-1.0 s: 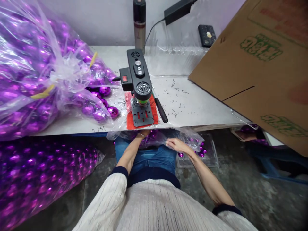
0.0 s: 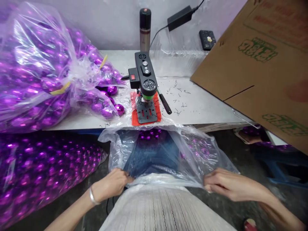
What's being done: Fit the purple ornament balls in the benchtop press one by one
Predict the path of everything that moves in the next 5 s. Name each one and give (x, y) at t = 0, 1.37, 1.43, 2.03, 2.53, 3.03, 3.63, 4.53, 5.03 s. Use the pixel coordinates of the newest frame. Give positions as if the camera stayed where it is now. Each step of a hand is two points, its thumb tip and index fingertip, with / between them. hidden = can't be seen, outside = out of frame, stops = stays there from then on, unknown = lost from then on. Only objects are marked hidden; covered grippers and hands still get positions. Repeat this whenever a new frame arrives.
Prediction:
clear plastic bag: (161, 156) (156, 152) (154, 155) (153, 156) (152, 153) stops
purple ornament ball: (119, 110) (119, 110) (119, 110) (119, 110) (119, 110) (119, 108) (119, 104) (136, 112) (143, 110)
left hand: (121, 179)/(128, 184) (141, 140)/(136, 144) (138, 141)/(134, 146) (145, 142)/(146, 137) (146, 146)/(147, 142) (122, 109)/(122, 104) (123, 105)/(117, 98) (138, 111)/(133, 107) (150, 113)/(140, 104)
right hand: (203, 185)/(209, 195) (165, 141)/(163, 143) (166, 143)/(164, 144) (154, 139)/(153, 137) (155, 146)/(153, 144) unknown

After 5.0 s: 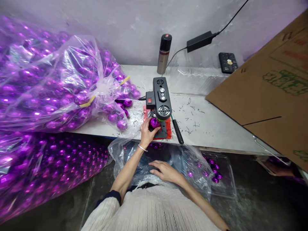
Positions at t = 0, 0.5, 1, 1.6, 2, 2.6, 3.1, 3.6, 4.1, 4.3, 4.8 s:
purple ornament ball: (154, 123) (157, 124) (158, 125) (158, 125) (159, 126) (159, 126) (161, 149) hidden hidden hidden hidden
purple ornament ball: (128, 103) (128, 103) (128, 103) (128, 103) (128, 103) (128, 103) (128, 103) (125, 101) (143, 120) (148, 123) (155, 124)
black press lever handle: (178, 132) (178, 132) (178, 132) (174, 138) (173, 137) (172, 137) (177, 137) (175, 137) (179, 133) stops
left hand: (160, 127)/(152, 118) (162, 130)/(156, 119) (163, 130)/(157, 119) (164, 130)/(157, 120) (163, 130)/(157, 120) (163, 130)/(157, 120) (163, 160)/(162, 145) (132, 102)/(127, 97) (144, 119)/(143, 117) (152, 123)/(147, 119) (160, 128)/(153, 119)
right hand: (150, 171)/(147, 165) (154, 168)/(150, 163) (173, 145)/(185, 129) (169, 136)/(166, 139) (170, 137)/(165, 139) (169, 137)/(165, 140) (172, 132)/(168, 138) (171, 132)/(168, 139) (174, 128)/(170, 136) (174, 126)/(170, 135) (173, 129)/(170, 137)

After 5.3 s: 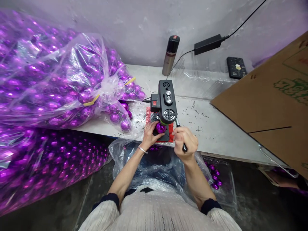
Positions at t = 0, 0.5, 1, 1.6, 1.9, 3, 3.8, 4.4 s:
purple ornament ball: (160, 128) (160, 127) (160, 127) (159, 134) (164, 168) hidden hidden hidden
purple ornament ball: hidden hidden hidden hidden hidden (147, 123) (151, 124) (154, 125)
black press lever handle: (182, 141) (177, 142) (176, 143) (184, 139) (181, 140) (186, 136) (185, 138) (184, 138)
left hand: (165, 133)/(159, 122) (165, 134)/(160, 122) (165, 134)/(160, 122) (162, 140)/(159, 129) (162, 153)/(158, 133) (146, 121)/(144, 119) (153, 126)/(148, 120) (157, 127)/(152, 121)
right hand: (176, 134)/(172, 141) (173, 140)/(169, 143) (173, 141)/(168, 143) (179, 133)/(173, 140) (176, 134)/(172, 143) (180, 129)/(175, 138) (179, 130)/(174, 140) (179, 132)/(174, 140)

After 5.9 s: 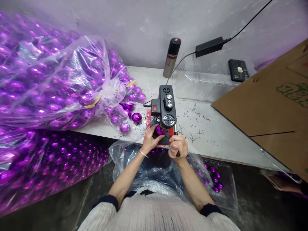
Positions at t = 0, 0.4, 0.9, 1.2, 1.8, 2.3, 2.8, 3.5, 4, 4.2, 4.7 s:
purple ornament ball: (160, 130) (160, 130) (161, 129) (161, 129) (161, 129) (160, 129) (161, 130) (161, 131) (164, 151) (164, 166) hidden
black press lever handle: (177, 146) (177, 146) (176, 146) (182, 144) (176, 145) (176, 145) (179, 146) (178, 147) (184, 145) stops
left hand: (165, 135)/(159, 126) (164, 134)/(158, 124) (163, 134)/(158, 124) (163, 134)/(159, 124) (164, 134)/(158, 124) (163, 134)/(158, 124) (164, 134)/(159, 124) (164, 135)/(159, 125) (166, 160)/(164, 144) (160, 154)/(158, 138) (140, 118)/(137, 110)
right hand: (173, 146)/(169, 146) (174, 146)/(168, 145) (174, 144)/(169, 146) (178, 139)/(172, 146) (174, 145)/(169, 146) (173, 145)/(169, 146) (175, 142)/(171, 147) (176, 144)/(171, 147) (179, 137)/(174, 146) stops

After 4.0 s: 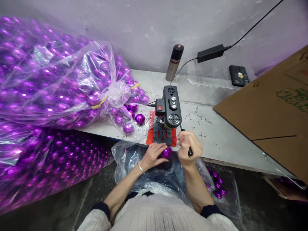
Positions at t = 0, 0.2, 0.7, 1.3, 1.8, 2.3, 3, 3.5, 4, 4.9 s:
purple ornament ball: (167, 152) (166, 168) hidden hidden hidden hidden hidden hidden hidden hidden
purple ornament ball: (140, 119) (140, 119) (140, 117) (156, 128) (157, 129) (162, 130) (163, 132) (164, 131) (164, 131) hidden
black press lever handle: (188, 145) (187, 145) (186, 144) (189, 142) (189, 142) (188, 143) (183, 147) (180, 147) (180, 146) (185, 145)
left hand: (168, 162)/(167, 145) (163, 155)/(160, 139) (143, 120)/(140, 111) (158, 130)/(153, 123) (157, 128)/(154, 124) (165, 134)/(161, 125) (166, 135)/(162, 126) (166, 135)/(162, 127) (167, 135)/(162, 127) (132, 117)/(129, 109)
right hand: (183, 137)/(177, 146) (182, 139)/(177, 147) (182, 137)/(177, 146) (184, 135)/(179, 144) (183, 134)/(179, 144) (184, 136)/(178, 145) (178, 142)/(173, 147) (176, 146)/(172, 147) (177, 144)/(172, 148) (181, 138)/(176, 147)

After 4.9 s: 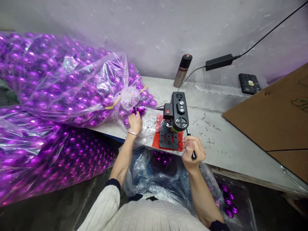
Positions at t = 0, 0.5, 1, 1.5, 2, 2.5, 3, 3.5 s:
purple ornament ball: (136, 112) (154, 126) (160, 130) (170, 134) (171, 134) (171, 134) (171, 135) (163, 170)
left hand: (140, 119)/(138, 112) (150, 123)/(152, 124) (159, 129)/(158, 125) (171, 140)/(167, 129) (173, 140)/(169, 130) (173, 141)/(169, 130) (173, 142)/(170, 131) (156, 131)/(153, 120)
right hand: (188, 141)/(183, 150) (188, 141)/(183, 149) (191, 139)/(185, 146) (191, 139)/(185, 147) (186, 145)/(180, 149) (185, 149)/(179, 151) (189, 142)/(183, 148) (187, 143)/(183, 150)

